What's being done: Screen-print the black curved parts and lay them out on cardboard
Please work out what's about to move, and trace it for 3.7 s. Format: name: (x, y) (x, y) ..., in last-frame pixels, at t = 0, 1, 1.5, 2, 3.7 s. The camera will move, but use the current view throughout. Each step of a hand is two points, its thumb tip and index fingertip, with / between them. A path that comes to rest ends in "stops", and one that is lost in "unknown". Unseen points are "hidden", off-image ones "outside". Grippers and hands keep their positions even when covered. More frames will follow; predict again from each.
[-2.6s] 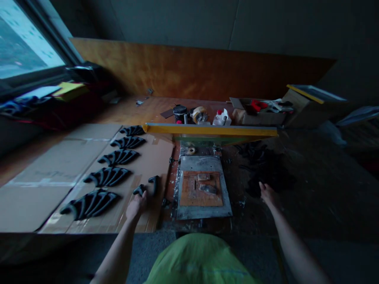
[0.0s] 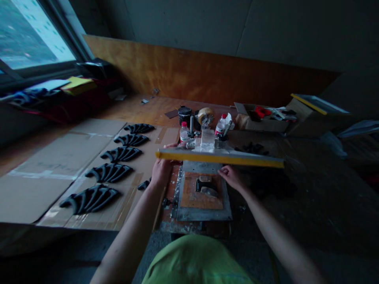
yellow-edged screen-printing frame: (213, 155) (218, 137) (218, 137) (207, 178) (216, 143)
black curved part: (203, 185) (134, 195) (136, 193) (139, 189) (139, 189)
black curved part: hidden (250, 194) (201, 184) hidden (203, 185)
left hand: (168, 147)/(177, 149) (143, 192)/(143, 204) (158, 166)/(158, 169) (170, 167)/(178, 169) (167, 140)/(177, 143)
right hand: (221, 171)/(223, 170) (256, 193)/(247, 191) (204, 185)/(199, 183) (232, 163)/(229, 159) (216, 177)/(220, 176)

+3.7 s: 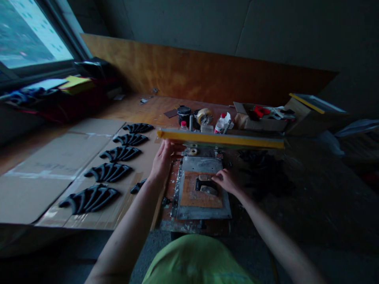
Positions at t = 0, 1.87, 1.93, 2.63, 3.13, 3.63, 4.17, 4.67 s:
yellow-edged screen-printing frame: (216, 142) (209, 171) (207, 181) (201, 186) (202, 186) (216, 142) (222, 140) (222, 140)
wooden squeegee: (207, 129) (207, 129) (207, 129) (207, 191) (203, 175) (209, 131) stops
black curved part: (203, 184) (131, 194) stops
black curved part: hidden hidden hidden hidden hidden (203, 184) (179, 188) hidden
left hand: (167, 139)/(177, 142) (167, 157)/(178, 162) (172, 169)/(178, 171) (179, 187)/(177, 181) (179, 185)/(176, 178) (167, 139)/(178, 141) (182, 188)/(186, 194) unknown
right hand: (215, 176)/(219, 175) (221, 179)/(217, 174) (228, 172)/(224, 168) (210, 191)/(206, 194) (202, 181)/(200, 175) (217, 174)/(221, 174) (209, 193)/(203, 192) (261, 196)/(256, 193)

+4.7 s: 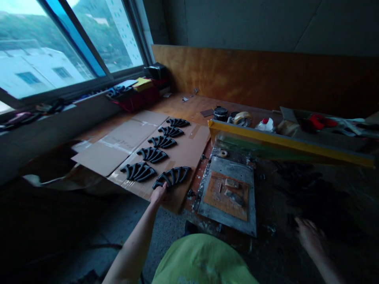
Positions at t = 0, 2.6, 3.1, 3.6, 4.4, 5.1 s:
yellow-edged screen-printing frame: (269, 148) (269, 148) (257, 146) (232, 186) (227, 189) (227, 188)
wooden squeegee: (248, 136) (248, 136) (248, 136) (248, 136) (237, 179) (237, 194)
black curved part: (293, 221) hidden (226, 186) hidden hidden hidden

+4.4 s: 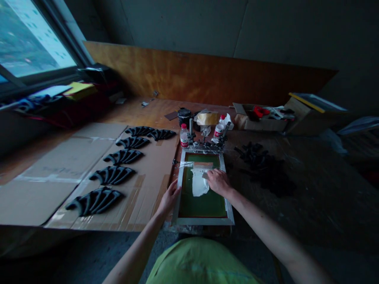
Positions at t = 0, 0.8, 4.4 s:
yellow-edged screen-printing frame: (203, 186) (203, 185) (209, 139)
wooden squeegee: (207, 175) (209, 188) hidden
left hand: (181, 186)/(178, 180) (180, 187)/(179, 180) (159, 189)/(156, 194)
right hand: (208, 179)/(208, 177) (210, 192)/(207, 193) (224, 181)/(221, 174)

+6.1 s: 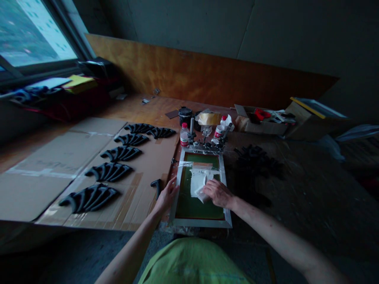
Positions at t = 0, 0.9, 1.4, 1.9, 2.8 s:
yellow-edged screen-printing frame: (201, 187) (208, 169) (213, 141) (213, 141) (206, 188)
wooden squeegee: (205, 193) (205, 148) stops
black curved part: hidden (203, 191) (195, 187) (147, 189) (153, 190)
left hand: (178, 186)/(176, 178) (167, 156)/(177, 159) (197, 190)/(201, 196) (153, 190)/(149, 199) (174, 178)/(176, 175)
right hand: (208, 192)/(204, 194) (231, 156)/(230, 157) (199, 189)/(201, 189) (242, 188)/(247, 185) (227, 171)/(223, 167)

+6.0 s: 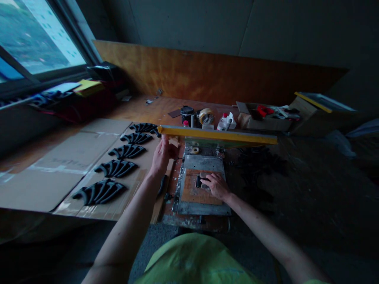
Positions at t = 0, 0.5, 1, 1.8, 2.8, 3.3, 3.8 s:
yellow-edged screen-printing frame: (214, 138) (202, 181) (202, 181) (212, 141) (211, 134) (211, 134) (206, 178)
wooden squeegee: hidden (204, 163) (206, 181) (208, 129) stops
black curved part: (201, 181) hidden hidden (203, 182) (169, 188) (140, 193) (140, 193)
left hand: (165, 136)/(177, 141) (180, 181)/(177, 175) (179, 181)/(178, 177) (171, 139)/(178, 142) unknown
right hand: (208, 183)/(203, 180) (205, 167)/(206, 160) (208, 185)/(205, 186) (216, 171)/(221, 171) (244, 177)/(243, 175) (210, 181)/(206, 178) (229, 165)/(226, 167)

